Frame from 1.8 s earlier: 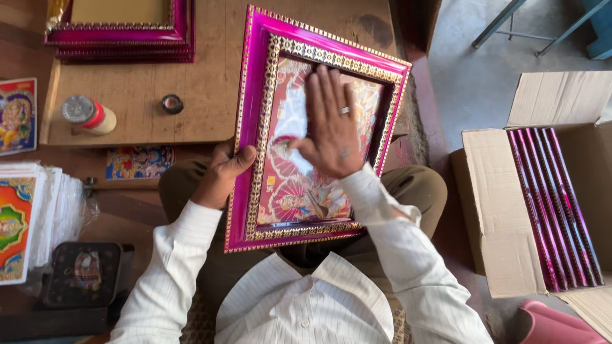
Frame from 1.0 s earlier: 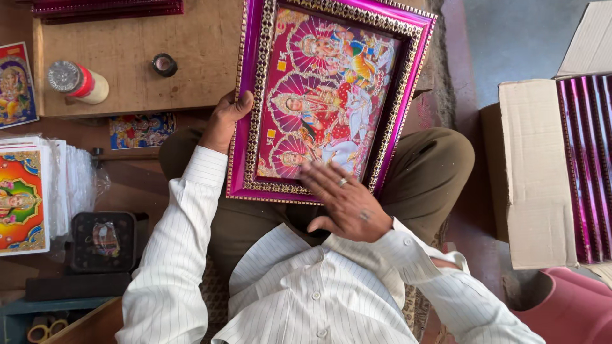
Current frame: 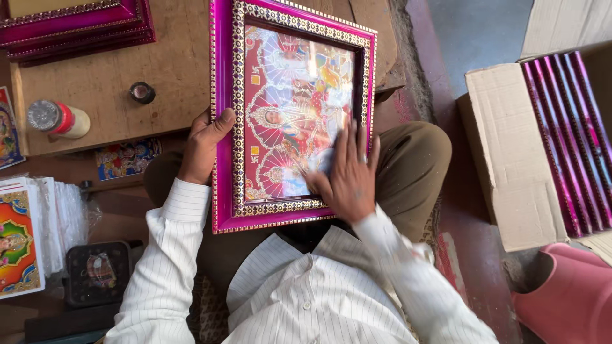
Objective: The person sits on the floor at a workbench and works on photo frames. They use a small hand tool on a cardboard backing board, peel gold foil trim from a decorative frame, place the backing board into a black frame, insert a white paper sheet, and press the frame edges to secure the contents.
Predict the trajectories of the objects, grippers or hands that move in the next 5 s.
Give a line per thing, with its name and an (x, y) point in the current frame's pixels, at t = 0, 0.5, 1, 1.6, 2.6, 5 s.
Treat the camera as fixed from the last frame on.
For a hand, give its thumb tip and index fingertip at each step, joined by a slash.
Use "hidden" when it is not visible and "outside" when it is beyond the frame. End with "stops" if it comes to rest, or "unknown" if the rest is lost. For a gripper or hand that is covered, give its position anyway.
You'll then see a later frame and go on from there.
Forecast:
pink frame with deity picture: (295, 113) (298, 110) (294, 118) (292, 87) (307, 28) outside
left hand: (225, 111)/(240, 106) (220, 110)/(235, 103) (227, 123)/(239, 109) (232, 19)/(210, 27) (187, 37)/(208, 51) outside
right hand: (306, 174)/(349, 129) (254, 239)/(259, 170) (294, 118)/(338, 67) (387, 132)/(373, 115) (342, 126)/(337, 106) outside

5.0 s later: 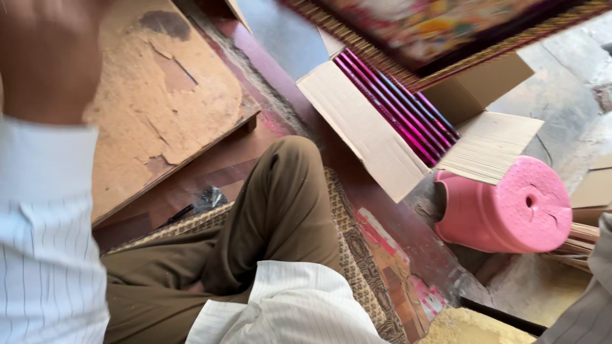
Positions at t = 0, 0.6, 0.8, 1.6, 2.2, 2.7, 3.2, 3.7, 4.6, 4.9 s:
pink frame with deity picture: (449, 19) (499, 44) (490, 48) (461, 58) (405, 63) (409, 76) stops
left hand: (110, 4)/outside (57, 203)/(62, 198) (65, 220)/(66, 218) (81, 230)/(80, 229) (88, 231)/(85, 231) (115, 216)/(115, 214) outside outside outside (8, 266)/(3, 254)
right hand: (564, 129)/(563, 127) (551, 67)/(552, 68) (532, 61)/(533, 61) (488, 45)/(488, 41) (422, 73)/(426, 68) (409, 74)/(405, 72) unknown

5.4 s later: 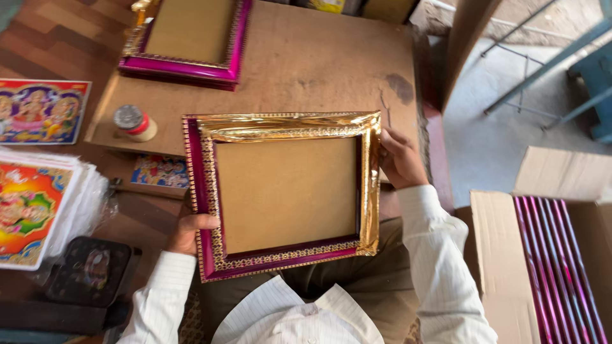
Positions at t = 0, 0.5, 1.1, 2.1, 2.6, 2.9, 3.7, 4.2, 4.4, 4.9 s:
empty pink frame with black back: (284, 194) (286, 192) (287, 192) hidden hidden hidden (339, 104) (324, 138) (320, 137) (315, 137)
brown backing board: (287, 194) (291, 193) (292, 194) hidden hidden hidden (337, 107) (324, 136) (320, 135) (315, 136)
gold foil trim: (363, 124) (374, 128) (374, 126) outside hidden hidden hidden hidden hidden hidden
right hand: (385, 131)/(372, 130) (389, 122)/(389, 118) (381, 128)/(385, 136) outside (578, 306)/(580, 314) (587, 253)/(601, 264) (420, 125)/(417, 121) (405, 157)/(396, 140) (391, 154)/(382, 138) (392, 157)/(393, 148)

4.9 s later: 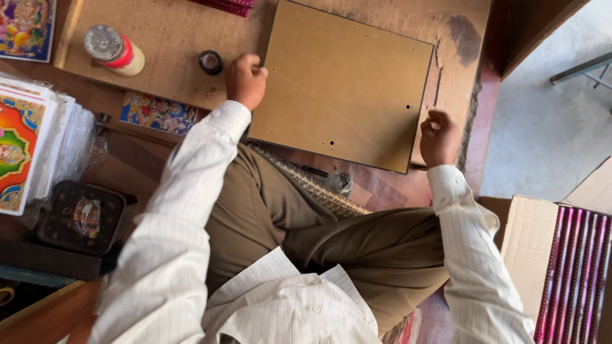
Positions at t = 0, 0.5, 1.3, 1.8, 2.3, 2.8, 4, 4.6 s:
empty pink frame with black back: (339, 88) (347, 80) (341, 78) (356, 119) (353, 152) (335, 82) (350, 72) (345, 74)
brown backing board: (339, 86) (347, 78) (341, 76) (357, 117) (353, 150) (335, 80) (351, 69) (350, 69)
left hand: (262, 64)/(257, 57) (273, 53)/(283, 53) (272, 59)/(273, 57) (312, 147)/(313, 144) (267, 109)/(285, 108) (278, 103)/(285, 99) (271, 42)/(290, 45) (275, 44)/(293, 47)
right hand: (424, 125)/(429, 113) (408, 129)/(420, 121) (404, 130)/(417, 119) (367, 198)/(355, 185) (439, 204)/(428, 186) (419, 124)/(413, 116) (414, 129)/(422, 122) (304, 131)/(321, 110)

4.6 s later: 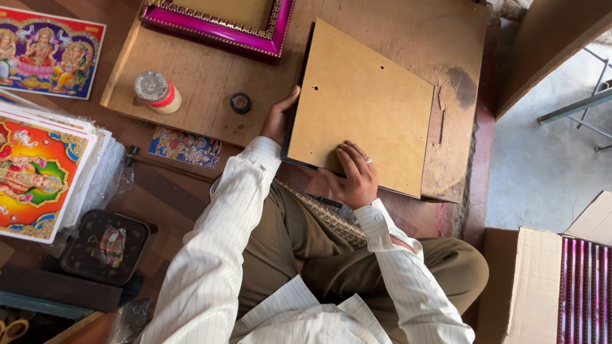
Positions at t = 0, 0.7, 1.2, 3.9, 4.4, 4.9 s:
brown backing board: (363, 110) (381, 95) (310, 37) outside stops
left hand: (295, 87)/(311, 90) (335, 148)/(339, 153) (225, 51)/(232, 48) outside unknown
right hand: (322, 165)/(339, 146) (352, 154)/(373, 143) (439, 178)/(440, 173) unknown

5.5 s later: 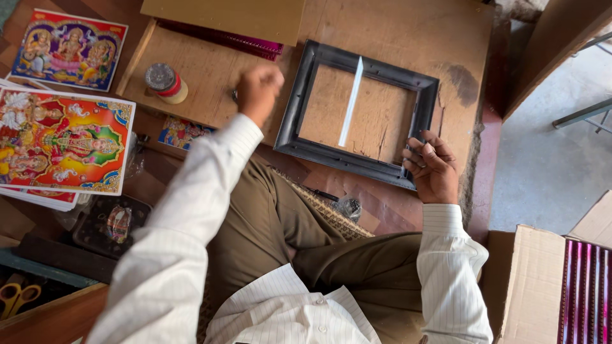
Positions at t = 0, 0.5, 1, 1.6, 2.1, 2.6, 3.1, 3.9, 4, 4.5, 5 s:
clear glass sheet: (344, 107) (358, 116) (360, 117) (356, 121) (354, 121) (360, 114) (358, 114) (357, 117) (357, 118) (364, 120) (365, 118)
left hand: (281, 73)/(278, 70) (305, 127)/(301, 109) (304, 131)/(301, 117) (298, 128)/(289, 112) (302, 131)/(293, 115) (311, 154)/(302, 112) (308, 152)/(301, 111) (309, 152)/(303, 113) (309, 147)/(303, 113) (305, 131)/(288, 107) (307, 132)/(290, 110)
right hand: (429, 146)/(425, 134) (415, 152)/(411, 143) (404, 155)/(415, 147) (401, 182)/(428, 159) (404, 177)/(430, 158) (403, 175)/(413, 164) (402, 174)/(410, 165) (405, 168)/(412, 164) (405, 164)/(413, 164) (409, 165)/(433, 159) (411, 165)/(433, 158)

